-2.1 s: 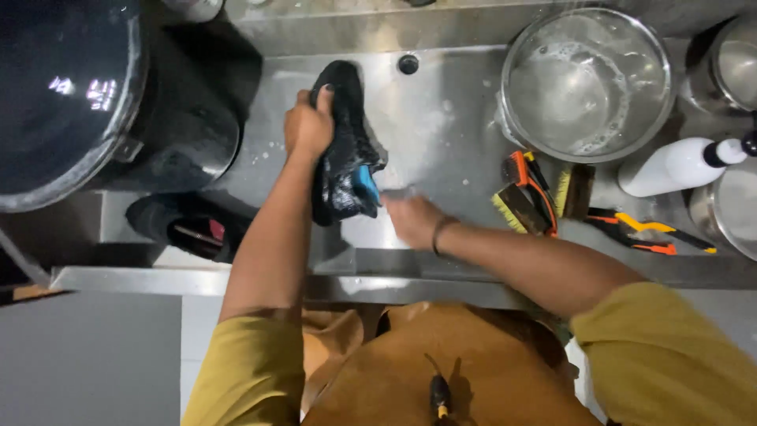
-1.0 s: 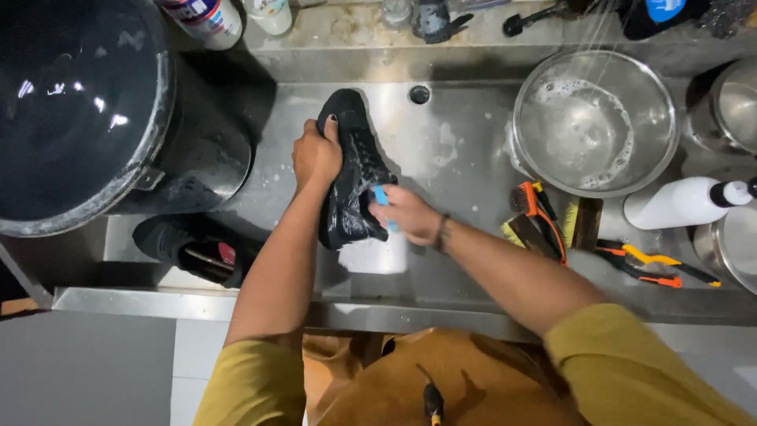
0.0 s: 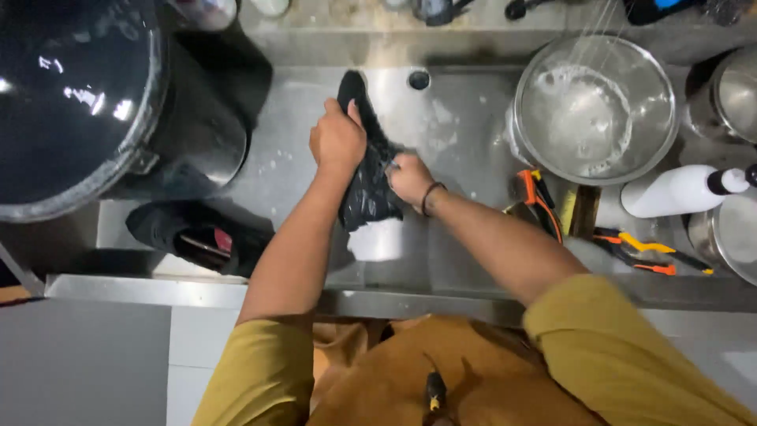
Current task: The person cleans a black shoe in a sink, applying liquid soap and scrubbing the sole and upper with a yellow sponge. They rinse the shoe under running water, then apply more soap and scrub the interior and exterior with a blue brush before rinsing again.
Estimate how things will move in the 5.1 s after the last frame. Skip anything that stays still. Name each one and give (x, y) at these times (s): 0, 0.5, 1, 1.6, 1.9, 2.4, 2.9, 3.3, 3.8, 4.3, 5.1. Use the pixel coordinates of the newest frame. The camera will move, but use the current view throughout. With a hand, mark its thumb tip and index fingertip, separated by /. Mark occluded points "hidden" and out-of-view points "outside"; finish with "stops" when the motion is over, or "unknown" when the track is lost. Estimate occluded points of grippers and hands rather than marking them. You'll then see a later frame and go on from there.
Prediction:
blue long-handled brush: (399, 198) (399, 185) (421, 204) (417, 191) (410, 194) (399, 199) (409, 172) (408, 167) (408, 183) (411, 202) (404, 187)
left hand: (351, 112)/(341, 125) (353, 112)/(341, 125) (353, 110)/(342, 124) (352, 114)/(341, 127) (355, 111)/(343, 123) (335, 111)/(328, 123) (359, 111)/(348, 124) (355, 109)/(344, 123) (341, 111)/(332, 124) stops
right hand: (390, 184)/(393, 186) (402, 192)/(405, 190) (431, 217)/(428, 205) (418, 208)/(418, 192) (404, 173)/(404, 173) (415, 218)/(411, 217) (411, 192)/(410, 193) (416, 186)/(413, 184) (417, 198)/(413, 192) (430, 211)/(423, 216) (400, 165)/(401, 178)

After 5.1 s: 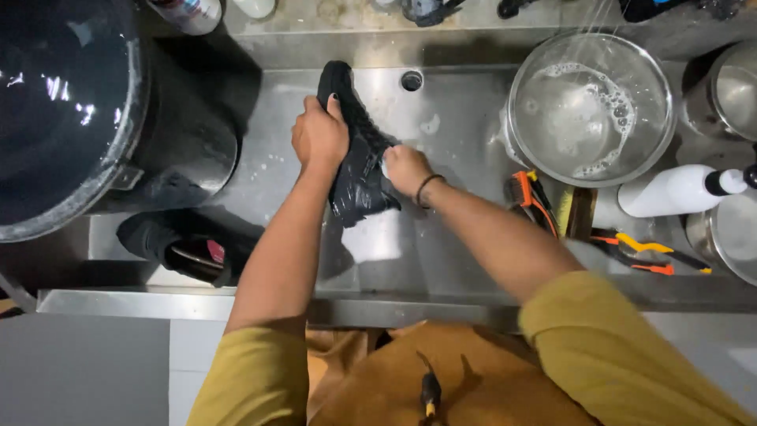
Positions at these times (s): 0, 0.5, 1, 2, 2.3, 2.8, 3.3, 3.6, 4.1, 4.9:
black sneaker: (356, 148) (353, 157) (352, 155) (409, 158) (410, 156) (407, 158) (422, 143) stops
blue long-handled brush: (395, 188) (390, 180) (389, 184) (481, 249) stops
left hand: (328, 107)/(319, 119) (324, 107)/(315, 120) (325, 103)/(314, 115) (390, 179)/(387, 193) (429, 151)/(404, 135) (422, 144)/(426, 125) (432, 115)/(431, 104) (448, 138)/(437, 97) (452, 145)/(444, 95) (454, 152)/(434, 98)
right hand: (390, 164)/(392, 177) (395, 186)/(402, 205) (400, 198)/(404, 210) (596, 101)/(586, 105) (527, 91)/(514, 95) (546, 75)/(537, 78) (550, 67)/(538, 67) (544, 80)/(525, 90) (542, 74)/(518, 86) (560, 121)/(557, 129)

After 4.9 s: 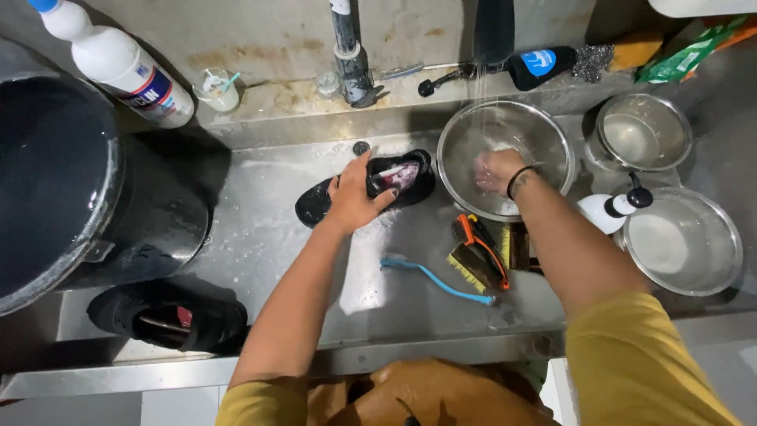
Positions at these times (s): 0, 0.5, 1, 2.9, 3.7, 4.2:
black sneaker: (365, 189) (367, 190) (367, 196) (361, 192) (324, 190) (321, 217)
left hand: (391, 193)/(370, 150) (366, 232)/(348, 165) (340, 240)/(310, 182) (296, 197)/(305, 202) (256, 196)/(272, 210) (246, 207)/(258, 211)
right hand: (486, 161)/(486, 167) (479, 153)/(466, 160) (465, 148)/(451, 155) (473, 131)/(458, 135) (410, 158)/(406, 144) (388, 176)/(393, 176)

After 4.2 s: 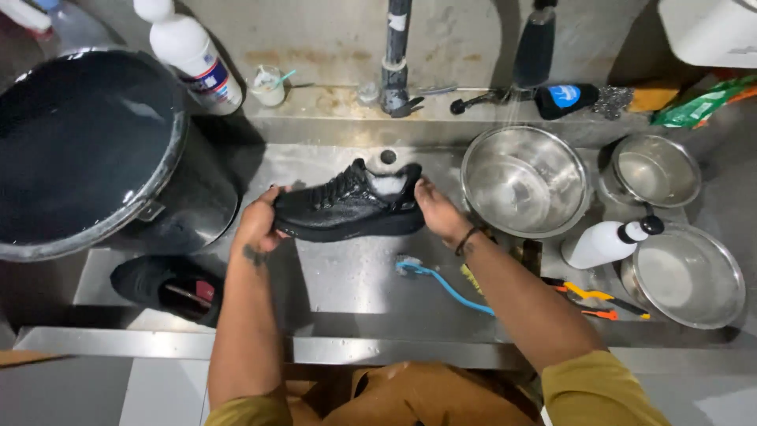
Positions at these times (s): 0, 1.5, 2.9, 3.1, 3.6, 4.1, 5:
black sneaker: (349, 207) (390, 168) (363, 163) (381, 176) (381, 132) (325, 133) outside
left hand: (284, 186)/(293, 193) (332, 198)/(364, 221) (338, 184)/(371, 185) (359, 191)/(376, 183) (352, 155)/(368, 171) (265, 111)/(320, 145) outside
right hand: (419, 174)/(420, 178) (437, 208)/(449, 180) (385, 247)/(417, 199) (436, 205)/(413, 194) (345, 176)/(368, 132) (380, 177)/(381, 123) outside

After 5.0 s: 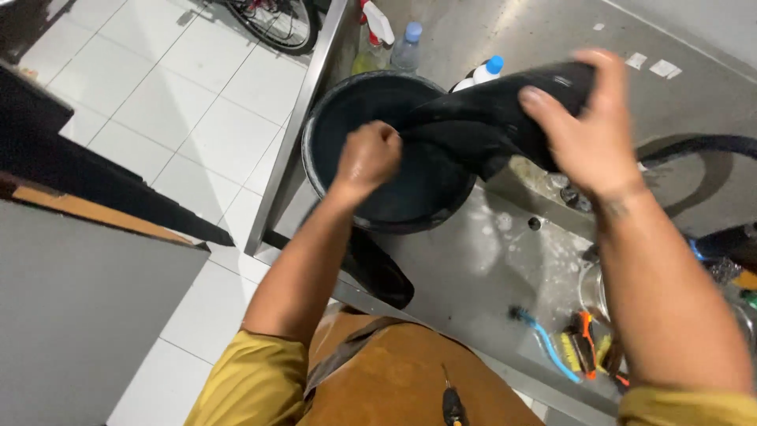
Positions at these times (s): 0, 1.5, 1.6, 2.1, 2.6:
black sneaker: (497, 118) (424, 153) (425, 149) (422, 137) (423, 143)
left hand: (396, 137)/(403, 149) (396, 153)/(398, 134) (392, 151)/(392, 128) (383, 158)/(389, 121) (394, 154)/(396, 118)
right hand: (531, 99)/(571, 64) (415, 112)/(449, 126) (420, 109)/(453, 127) (429, 96)/(459, 115) (446, 105)/(460, 123)

